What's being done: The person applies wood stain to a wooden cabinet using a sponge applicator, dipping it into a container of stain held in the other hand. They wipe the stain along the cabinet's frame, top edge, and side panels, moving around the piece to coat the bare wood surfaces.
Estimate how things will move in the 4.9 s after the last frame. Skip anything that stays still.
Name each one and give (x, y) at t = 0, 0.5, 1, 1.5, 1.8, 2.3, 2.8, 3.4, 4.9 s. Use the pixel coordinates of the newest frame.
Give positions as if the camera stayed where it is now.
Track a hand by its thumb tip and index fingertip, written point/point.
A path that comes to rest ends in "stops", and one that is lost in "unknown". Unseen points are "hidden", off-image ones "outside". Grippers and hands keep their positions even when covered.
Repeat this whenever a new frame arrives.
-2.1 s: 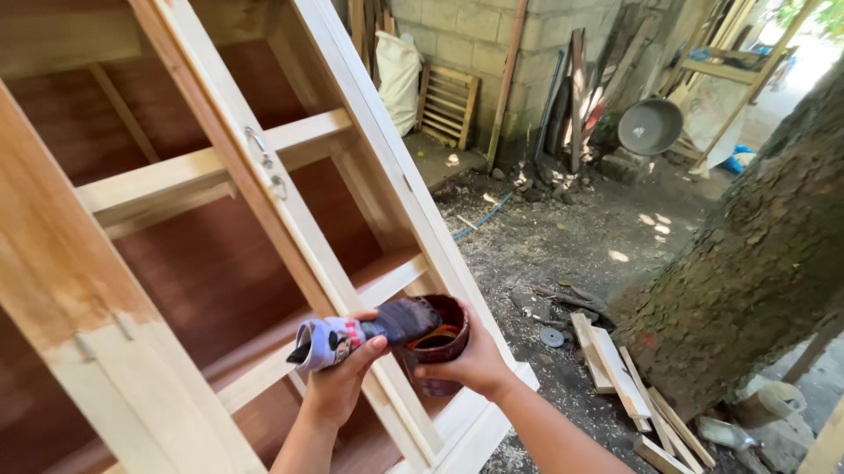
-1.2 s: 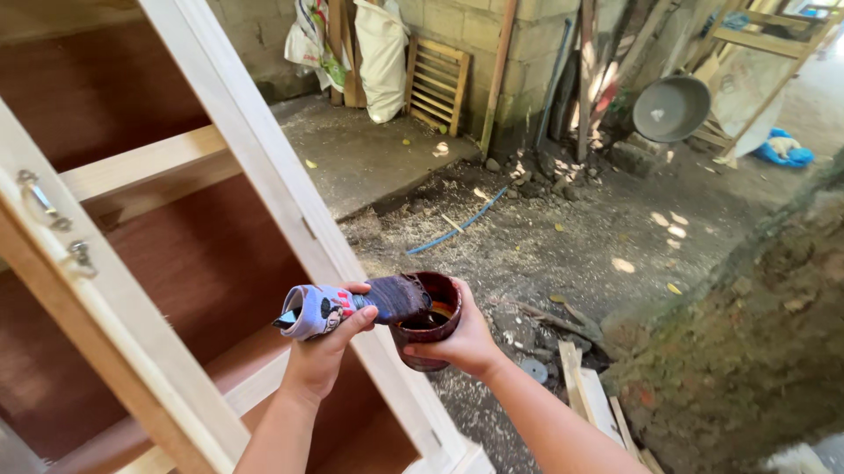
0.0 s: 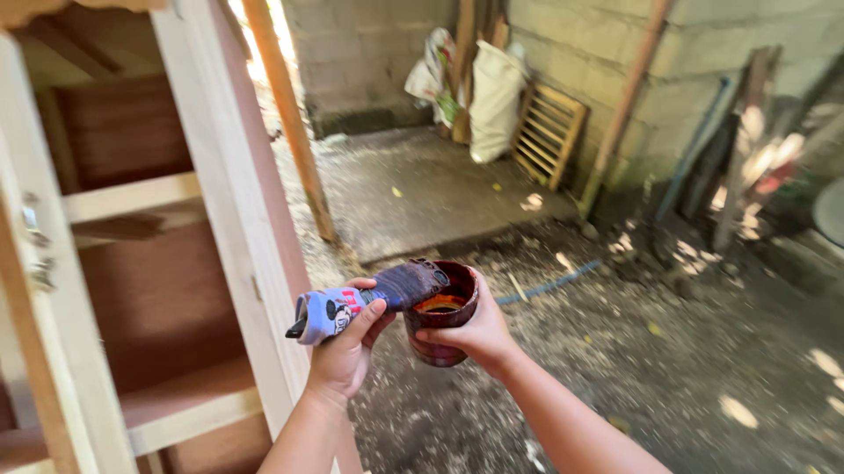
cloth-wrapped stain brush: (368, 300) (291, 215) (252, 164) (220, 98) (203, 79) (165, 63) (149, 53) (167, 42) (188, 71)
dark red stain container: (442, 312) (358, 223) (312, 175) (278, 107) (270, 98) (281, 106) (280, 99) (278, 90) (285, 117)
left hand: (379, 306)/(366, 284) (301, 214)/(289, 203) (266, 163)/(246, 152) (233, 97)/(211, 89) (214, 77)/(193, 68) (179, 59)/(154, 51) (161, 44)/(135, 40) (183, 33)/(160, 32) (207, 65)/(190, 69)
right hand: (422, 335)/(447, 270) (343, 238)/(359, 189) (299, 184)/(310, 145) (266, 113)/(272, 80) (260, 104)/(264, 75) (270, 109)/(280, 87) (271, 106)/(276, 79) (270, 97)/(270, 73) (277, 125)/(277, 100)

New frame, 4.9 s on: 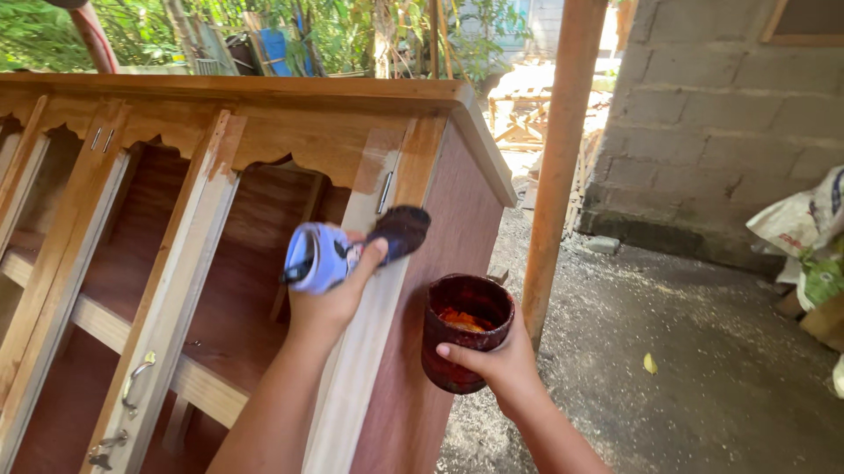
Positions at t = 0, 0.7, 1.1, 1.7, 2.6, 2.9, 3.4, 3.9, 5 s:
cloth-wrapped stain brush: (353, 248) (324, 266) (359, 126) (378, 274) (402, 268) (410, 197) (380, 162) (354, 216) (399, 152)
dark red stain container: (467, 333) (467, 355) (485, 321) (479, 320) (483, 313) (484, 314) (497, 314) (494, 318) (492, 320)
left hand: (383, 244)/(360, 243) (352, 267)/(342, 264) (396, 121)/(371, 117) (399, 280)/(390, 252) (404, 283)/(413, 245) (428, 223)/(426, 182) (413, 150)/(399, 148) (375, 207)/(368, 203) (419, 149)/(404, 145)
right hand: (442, 350)/(475, 294) (439, 372)/(484, 313) (460, 341)/(498, 281) (453, 336)/(496, 282) (458, 330)/(502, 279) (459, 331)/(504, 279) (471, 329)/(517, 280) (469, 334)/(513, 282) (467, 340)/(508, 283)

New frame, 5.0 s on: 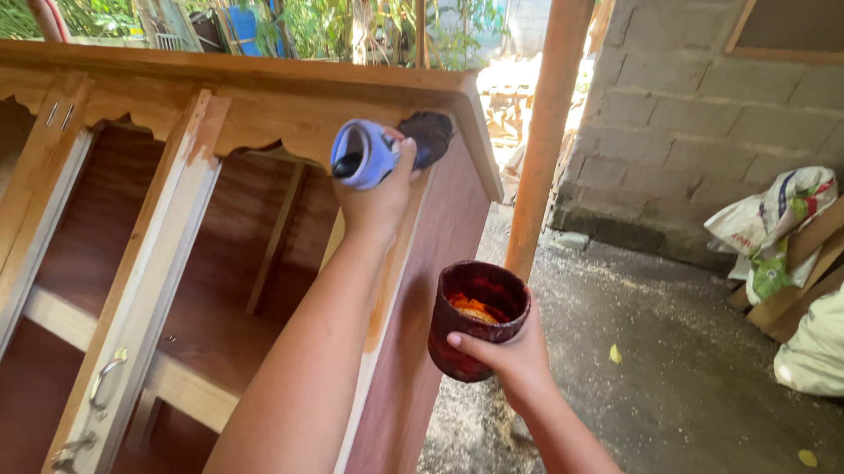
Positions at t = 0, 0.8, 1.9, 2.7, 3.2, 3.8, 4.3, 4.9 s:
cloth-wrapped stain brush: (388, 147) (283, 361) (424, 407) (256, 389) (315, 273) (287, 334) (278, 433) (329, 219)
dark red stain container: (477, 319) (442, 433) (452, 453) (448, 390) (472, 383) (468, 384) (456, 389) (478, 354)
left hand: (409, 145)/(394, 140) (321, 361)/(315, 325) (443, 434)/(444, 397) (255, 382)/(253, 364) (333, 265)/(319, 260) (307, 325)/(293, 325) (296, 424)/(275, 411) (350, 210)/(331, 208)
right hand: (452, 339)/(494, 282) outside/(461, 380) outside/(474, 390) (421, 423)/(469, 342) (446, 407)/(492, 337) (443, 406)/(493, 342) (431, 409)/(480, 349) (453, 374)/(500, 317)

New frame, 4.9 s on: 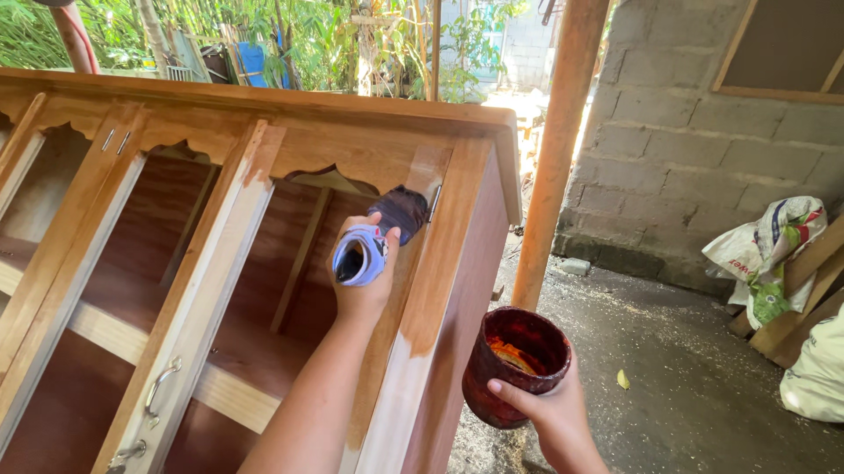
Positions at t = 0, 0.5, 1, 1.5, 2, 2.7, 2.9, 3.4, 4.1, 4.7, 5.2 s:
cloth-wrapped stain brush: (377, 237) (391, 217) (392, 184) (389, 177) (390, 184) (366, 257) (344, 336) (373, 289) (378, 219) (323, 218) (348, 206)
dark red stain container: (516, 366) (522, 350) (524, 340) (520, 332) (515, 331) (511, 336) (506, 339) (503, 346) (510, 349) (506, 336) (524, 318)
left hand: (396, 229)/(380, 227) (411, 211)/(395, 205) (412, 176)/(396, 174) (410, 174)/(394, 172) (408, 186)/(393, 177) (387, 255)/(373, 244) (366, 334)/(350, 320) (396, 274)/(380, 269) (395, 220)/(379, 218) (344, 205)/(327, 196) (368, 195)/(345, 184)
right hand: (494, 385)/(534, 331) (500, 368)/(539, 319) (502, 359)/(541, 309) (498, 350)/(537, 302) (493, 353)/(528, 302) (491, 353)/(530, 305) (485, 357)/(525, 308) (480, 367)/(522, 316) (487, 368)/(529, 317) (486, 355)/(522, 302) (506, 337)/(544, 288)

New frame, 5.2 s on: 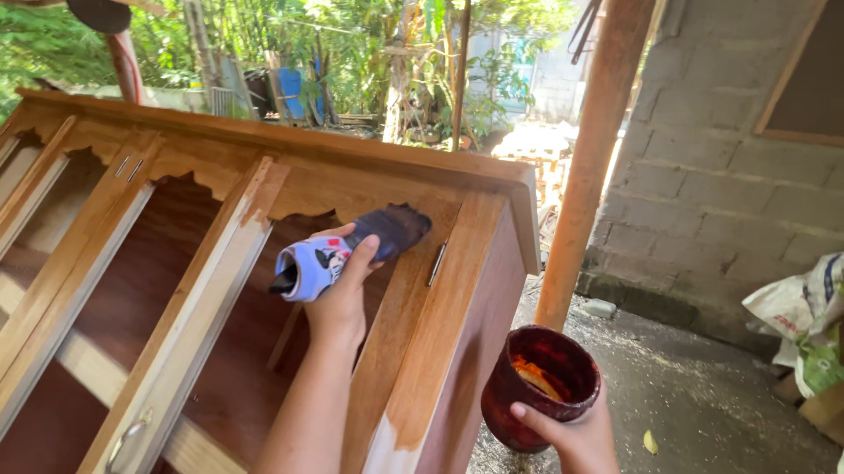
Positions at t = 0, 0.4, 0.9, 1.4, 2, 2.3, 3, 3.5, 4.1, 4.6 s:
cloth-wrapped stain brush: (350, 252) (382, 262) (316, 404) outside (350, 317) outside outside (349, 395) outside outside
dark red stain container: (539, 387) (534, 382) (516, 416) (498, 456) (517, 460) (501, 466) outside outside outside outside
left hand: (371, 242)/(348, 227) (408, 256)/(388, 253) (346, 394)/(325, 385) outside (379, 304)/(361, 297) outside outside/(322, 452) (376, 397)/(358, 385) outside (319, 465)/(302, 460)
right hand: (518, 408)/(565, 352) (510, 404)/(556, 351) (492, 444)/(526, 382) outside/(515, 415) outside/(538, 418) outside/(525, 427) outside/(532, 446) outside/(529, 456) outside/(521, 453) outside/(526, 447)

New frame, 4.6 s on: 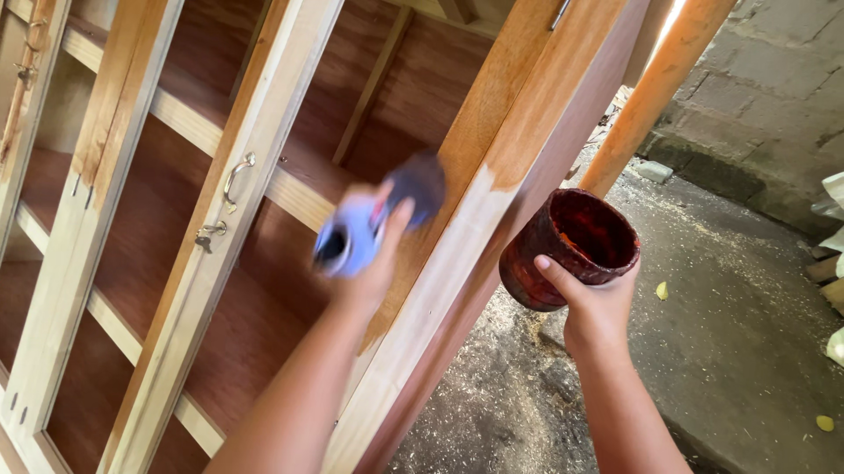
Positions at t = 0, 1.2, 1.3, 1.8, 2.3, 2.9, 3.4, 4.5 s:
cloth-wrapped stain brush: (377, 217) (342, 320) (338, 345) (344, 343) (453, 123) (365, 238) (404, 136) (369, 152)
dark red stain container: (570, 249) (563, 264) (565, 264) (563, 265) (574, 250) (572, 250) (578, 238) (583, 222)
left hand: (406, 212)/(390, 208) (369, 320)/(350, 298) (365, 341)/(349, 320) (370, 341)/(352, 321) (482, 124)/(461, 109) (386, 232)/(369, 220) (427, 135)/(409, 127) (402, 142)/(384, 130)
right hand: (540, 266)/(598, 223) (534, 282)/(592, 240) (536, 279)/(593, 239) (534, 281)/(593, 242) (543, 266)/(604, 229) (541, 264)/(600, 225) (546, 253)/(606, 213) (550, 233)/(615, 194)

